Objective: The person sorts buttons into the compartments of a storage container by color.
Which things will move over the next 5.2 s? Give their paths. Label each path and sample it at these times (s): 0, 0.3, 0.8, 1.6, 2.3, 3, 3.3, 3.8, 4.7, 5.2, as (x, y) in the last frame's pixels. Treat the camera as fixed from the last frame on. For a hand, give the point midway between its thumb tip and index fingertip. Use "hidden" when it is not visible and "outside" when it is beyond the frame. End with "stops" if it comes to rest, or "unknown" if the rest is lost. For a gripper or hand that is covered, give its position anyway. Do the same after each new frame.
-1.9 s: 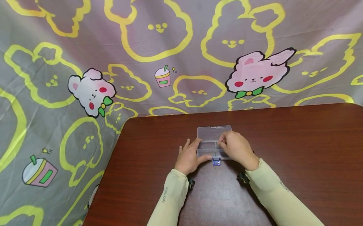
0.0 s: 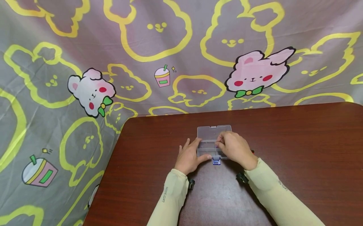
right hand: (218, 145) (220, 143) (223, 141) (231, 140) (239, 140) (246, 143) (247, 145) (250, 148) (252, 153) (253, 154)

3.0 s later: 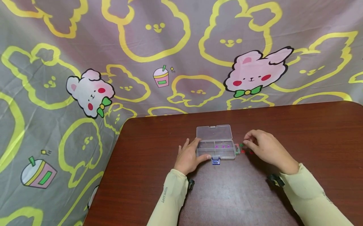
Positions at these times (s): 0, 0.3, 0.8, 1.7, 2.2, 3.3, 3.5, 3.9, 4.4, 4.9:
small dark brown button: hidden hidden hidden (251, 149) (251, 150) (251, 148) (250, 148) (249, 147) (246, 147) (244, 147)
right hand: (245, 142) (247, 144) (249, 147) (251, 152) (252, 153) (252, 152) (251, 151) (250, 150) (248, 150) (245, 149)

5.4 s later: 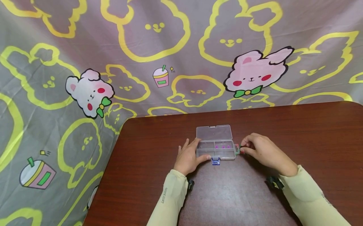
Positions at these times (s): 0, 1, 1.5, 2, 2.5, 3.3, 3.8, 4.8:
small dark brown button: (241, 147) (233, 149) (230, 150) (228, 151) hidden hidden hidden (232, 156)
right hand: (243, 149) (234, 150) (231, 152) (229, 153) (230, 153) (231, 153) (232, 153) (238, 147)

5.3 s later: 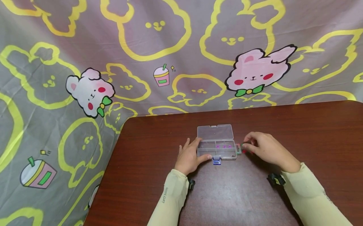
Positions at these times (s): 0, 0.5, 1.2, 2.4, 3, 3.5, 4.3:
right hand: (244, 145) (247, 146) (249, 148) stops

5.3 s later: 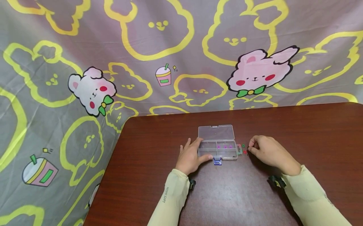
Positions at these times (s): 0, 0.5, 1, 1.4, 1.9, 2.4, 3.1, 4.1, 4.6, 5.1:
small dark brown button: (248, 148) (247, 147) (243, 148) (240, 148) (236, 150) (231, 152) (228, 153) (227, 153) stops
right hand: (250, 149) (249, 148) (246, 148) (242, 149) (238, 151) (233, 153) (230, 153) stops

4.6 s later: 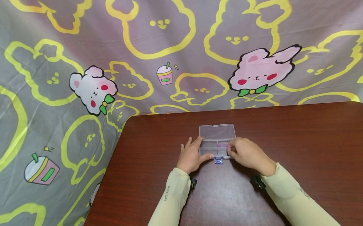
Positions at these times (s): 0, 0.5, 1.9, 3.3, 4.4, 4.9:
right hand: (230, 153) (229, 153) (242, 148) (249, 153) (250, 155) (250, 156)

